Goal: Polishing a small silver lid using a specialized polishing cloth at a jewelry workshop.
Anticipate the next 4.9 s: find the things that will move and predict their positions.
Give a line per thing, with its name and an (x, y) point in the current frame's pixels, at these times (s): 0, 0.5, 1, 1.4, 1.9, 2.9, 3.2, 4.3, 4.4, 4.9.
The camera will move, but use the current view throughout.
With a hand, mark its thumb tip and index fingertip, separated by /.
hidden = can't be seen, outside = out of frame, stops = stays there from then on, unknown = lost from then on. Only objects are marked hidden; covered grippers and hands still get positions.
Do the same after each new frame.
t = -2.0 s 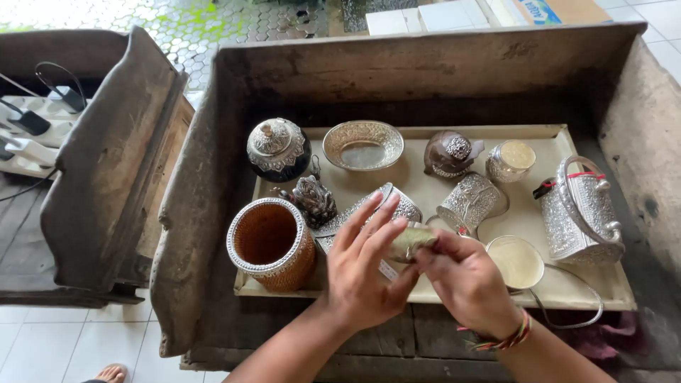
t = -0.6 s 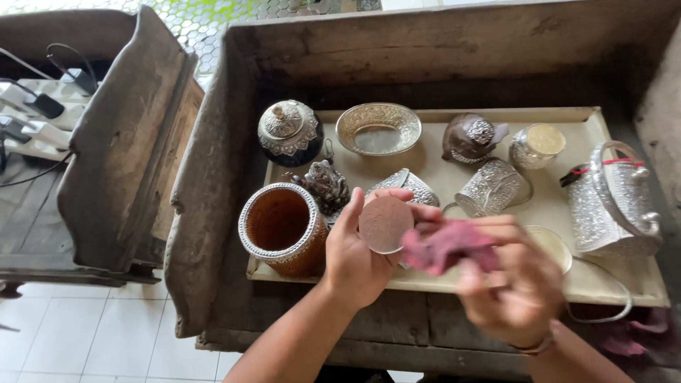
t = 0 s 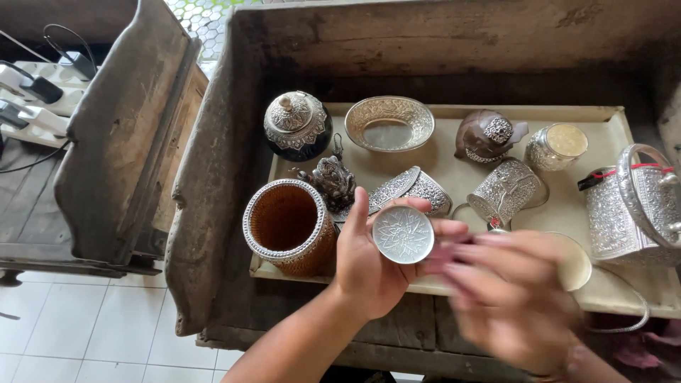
small round silver lid: (403, 235) (408, 247) (394, 228) (383, 229) (383, 226) (384, 228) (408, 228) (399, 221) (400, 221) (401, 226)
maroon polishing cloth: (449, 255) (422, 241) (398, 251) (402, 250) (407, 240) (411, 236) (412, 249) (394, 255) (395, 255) (393, 264)
left hand: (362, 188)/(426, 207) (372, 217)/(432, 238) (365, 211)/(420, 223) (346, 205)/(402, 210) (346, 202)/(404, 204) (351, 203)/(408, 206) (374, 214)/(431, 221) (375, 205)/(421, 212) (375, 207)/(422, 212) (370, 205)/(427, 216)
right hand: (458, 290)/(455, 271) (408, 302)/(396, 241) (390, 305)/(382, 264) (404, 300)/(387, 258) (408, 281)/(397, 247) (410, 268)/(409, 241) (408, 286)/(400, 236) (396, 291)/(391, 241) (395, 292)/(392, 240) (396, 308)/(389, 251)

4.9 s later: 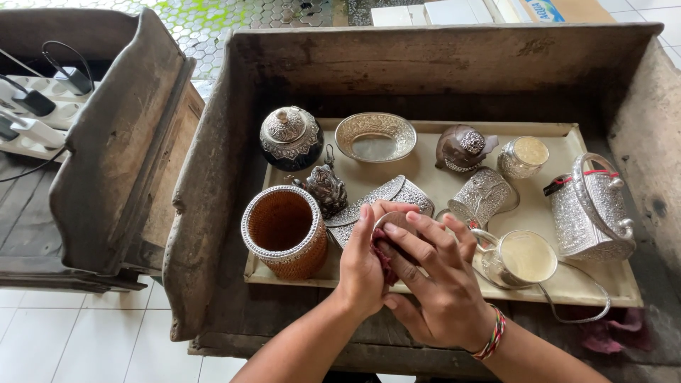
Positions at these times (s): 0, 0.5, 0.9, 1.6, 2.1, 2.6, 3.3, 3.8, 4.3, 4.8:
maroon polishing cloth: (384, 259) (398, 240) (396, 243) (390, 259) (389, 262) (398, 249) (402, 248) (396, 253) stops
left hand: (362, 205)/(413, 216) (357, 208)/(401, 208) (368, 212)/(415, 220) (357, 207)/(404, 214) (361, 208)/(407, 216) (371, 213)/(416, 224) (377, 213)/(419, 227) (367, 206)/(413, 221) (353, 203)/(401, 212) (351, 201)/(400, 212)
right hand: (387, 298)/(380, 247) (400, 270)/(401, 235) (401, 272)/(394, 225) (391, 294)/(387, 249) (391, 298)/(384, 251) (400, 277)/(401, 224) (399, 287)/(399, 236) (391, 290)/(382, 254) (392, 285)/(390, 254) (401, 268)/(401, 246)

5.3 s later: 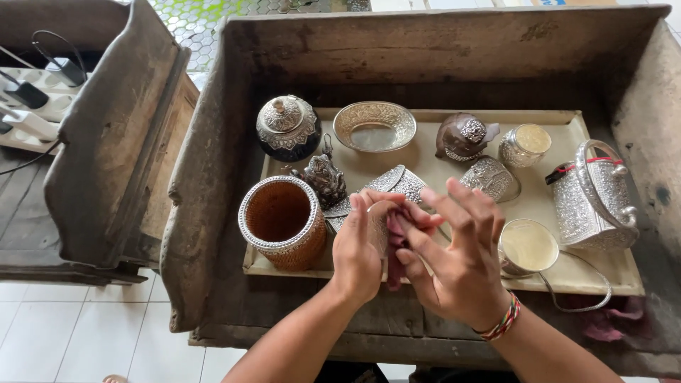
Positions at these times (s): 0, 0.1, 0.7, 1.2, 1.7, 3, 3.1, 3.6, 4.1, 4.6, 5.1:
small round silver lid: (380, 222) (380, 218) (389, 220) (397, 218) hidden (388, 219) (401, 220) (397, 220) hidden hidden hidden
left hand: (352, 198)/(403, 202) (348, 196)/(395, 199) (369, 203)/(407, 214) (373, 207)/(400, 229) (369, 203)/(414, 214) (362, 193)/(402, 203) (376, 204)/(418, 214) (374, 207)/(413, 216) (372, 201)/(415, 214) (376, 210)/(412, 219) (373, 208)/(411, 215)
right hand: (402, 253)/(402, 224) (393, 269)/(394, 242) (394, 287)/(387, 235) (402, 279)/(397, 215) (402, 266)/(395, 215) (387, 280)/(378, 237) (398, 270)/(393, 220) (396, 278)/(393, 215) (396, 272)/(391, 214) (395, 279)/(387, 221) (393, 280)/(388, 215)

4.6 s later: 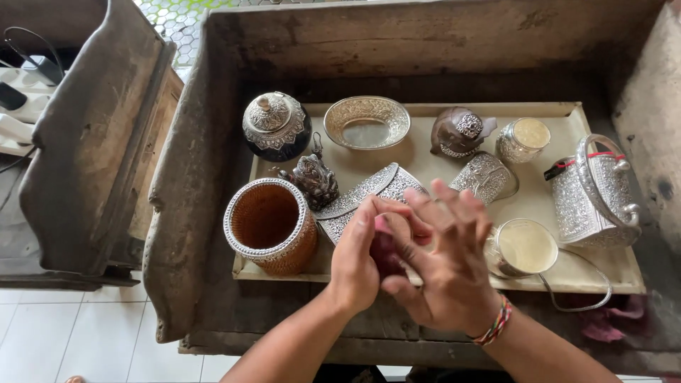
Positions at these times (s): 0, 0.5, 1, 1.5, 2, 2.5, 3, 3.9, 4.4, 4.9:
maroon polishing cloth: (384, 246) (382, 247) (388, 242) (389, 242) (386, 242) (389, 240) (388, 238) (388, 240) (387, 233) (393, 236)
left hand: (366, 212)/(405, 220) (362, 211)/(403, 217) (356, 217)/(397, 214) (351, 209)/(393, 209) (352, 208)/(394, 211) (360, 212)/(400, 212) (357, 206)/(397, 205) (366, 209)/(407, 219) (365, 212)/(399, 218) (366, 208)/(399, 202)
right hand: (387, 285)/(379, 222) (384, 286)/(380, 217) (394, 278)/(388, 220) (397, 270)/(394, 230) (388, 268)/(393, 227) (392, 271)/(393, 223) (391, 253)/(389, 245) (381, 306)/(383, 235) (384, 295)/(392, 226) (399, 253)/(402, 244)

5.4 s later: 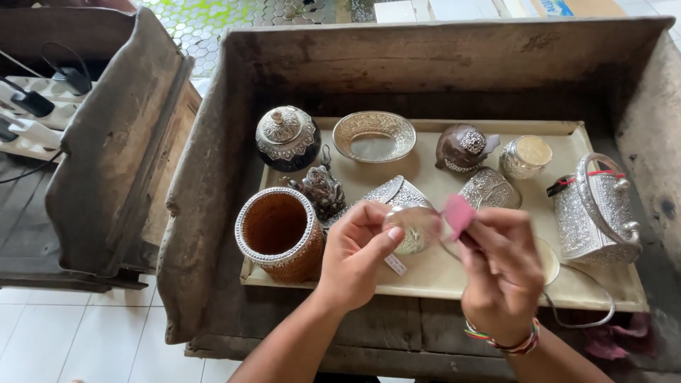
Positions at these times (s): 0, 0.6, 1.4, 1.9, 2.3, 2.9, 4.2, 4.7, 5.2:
small round silver lid: (409, 230) (408, 234) (422, 225) (431, 237) (425, 242) (412, 238) (432, 247) (431, 247) (430, 241)
maroon polishing cloth: (456, 216) (431, 242) (436, 246) (426, 259) (423, 261) (404, 258) (400, 254) (402, 259) (403, 260)
left hand: (398, 230)/(397, 228) (400, 232)/(387, 237) (408, 236)/(415, 207) (409, 239)/(413, 236) (426, 253)/(424, 240) (414, 246)/(400, 243) (409, 240)/(413, 246) (411, 248)/(413, 241) (412, 246)/(419, 235)
right hand: (468, 241)/(466, 219) (438, 255)/(435, 242) (445, 251)/(473, 213) (436, 255)/(447, 211) (437, 255)/(453, 219) (424, 268)/(416, 266) (436, 260)/(434, 268) (439, 256)/(428, 254) (443, 258)/(430, 253)

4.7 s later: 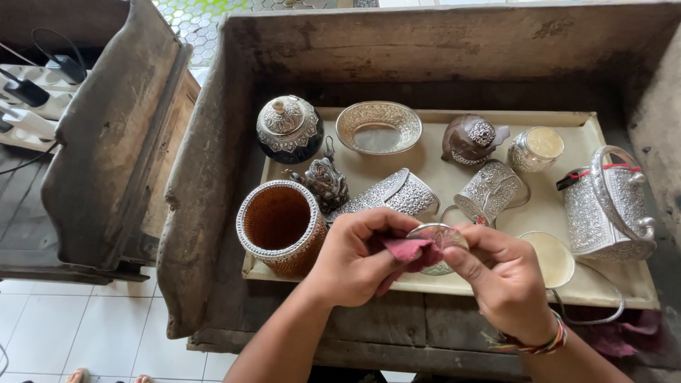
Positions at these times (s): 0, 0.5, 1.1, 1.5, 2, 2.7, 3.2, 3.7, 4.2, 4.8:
left hand: (418, 244)/(420, 237) (419, 242)/(426, 230) (422, 252)/(431, 221) (420, 251)/(427, 215) (420, 248)/(424, 223) (423, 237)/(391, 248) (427, 246)/(391, 253) (420, 249)/(414, 248) (424, 253)/(394, 254) (424, 249)/(418, 249)
right hand: (447, 252)/(435, 250) (450, 253)/(437, 248) (455, 251)/(447, 251) (459, 244)/(447, 243) (459, 247)/(447, 237) (433, 262)/(423, 263) (438, 263)/(435, 270) (453, 248)/(439, 239) (438, 262)/(434, 265) (450, 247)/(441, 250)

